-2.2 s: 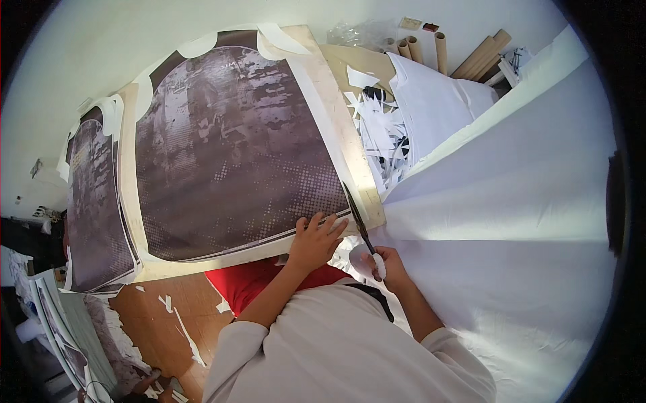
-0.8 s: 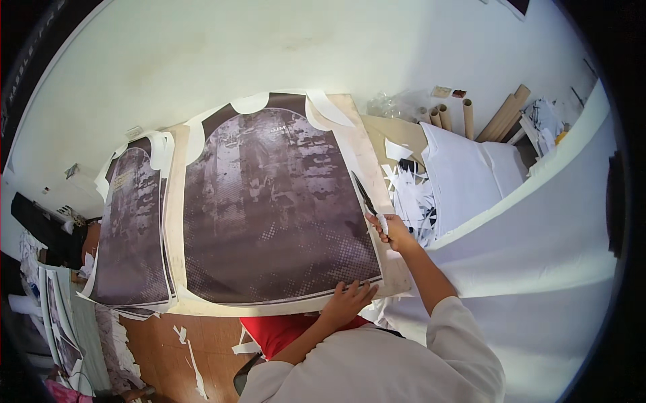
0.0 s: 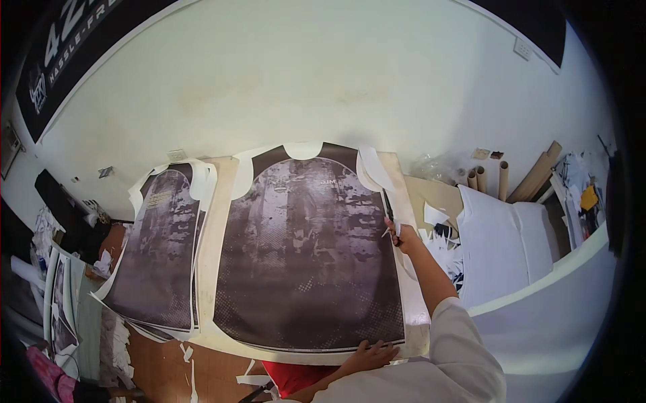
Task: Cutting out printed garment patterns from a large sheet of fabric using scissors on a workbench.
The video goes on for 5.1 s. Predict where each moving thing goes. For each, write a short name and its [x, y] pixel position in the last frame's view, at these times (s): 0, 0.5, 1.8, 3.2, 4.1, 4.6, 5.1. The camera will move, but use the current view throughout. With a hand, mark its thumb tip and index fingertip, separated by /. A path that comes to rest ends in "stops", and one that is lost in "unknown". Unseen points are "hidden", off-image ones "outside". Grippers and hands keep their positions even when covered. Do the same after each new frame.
large black scissors: [391, 217] [425, 275] [435, 297] [432, 311] [422, 296] [410, 296] [411, 271]
dark printed shirt pattern sheet: [306, 247] [306, 247] [306, 247] [308, 271] [301, 275] [312, 284] [316, 300]
left hand: [387, 361]/[396, 348] [395, 362]/[403, 347] [386, 367]/[397, 350] [306, 378]/[303, 366] [256, 357]/[239, 350] [297, 355]/[282, 341] unknown
right hand: [382, 219]/[391, 229] [413, 282]/[425, 294] [423, 320]/[424, 321] [418, 330]/[420, 329] [412, 319]/[412, 314] [410, 312]/[409, 314] [401, 278]/[404, 288]

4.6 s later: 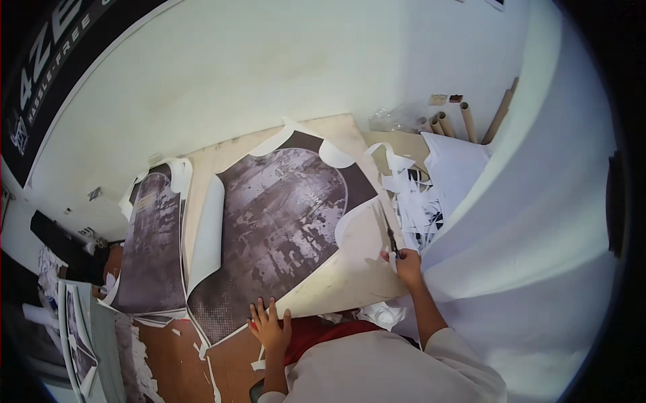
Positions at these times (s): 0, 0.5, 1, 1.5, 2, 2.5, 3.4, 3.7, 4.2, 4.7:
large black scissors: [392, 239] [386, 213] [412, 199] [421, 197] [423, 193] [423, 187] [422, 185] [424, 186] [422, 189] [427, 199]
right hand: [395, 255]/[395, 258] [378, 221]/[384, 232] [408, 203]/[407, 211] [409, 205]/[412, 212] [409, 203]/[414, 210] [409, 195]/[415, 200] [412, 201]/[418, 206] [413, 202]/[419, 206] [413, 200]/[418, 205] [412, 209]/[418, 215]

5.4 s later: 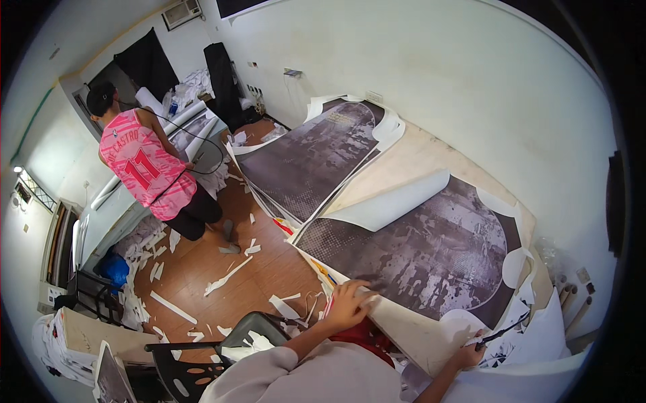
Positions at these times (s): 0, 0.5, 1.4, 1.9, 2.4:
large black scissors: [491, 338] [492, 339] [495, 337] [476, 349] [419, 365]
left hand: [372, 305]/[376, 294] outside outside [390, 382]/[395, 385] [427, 338]/[439, 327]
right hand: [481, 332]/[475, 338] [480, 335]/[476, 341] [482, 335]/[476, 342] [462, 347]/[457, 356] [402, 369]/[395, 378]

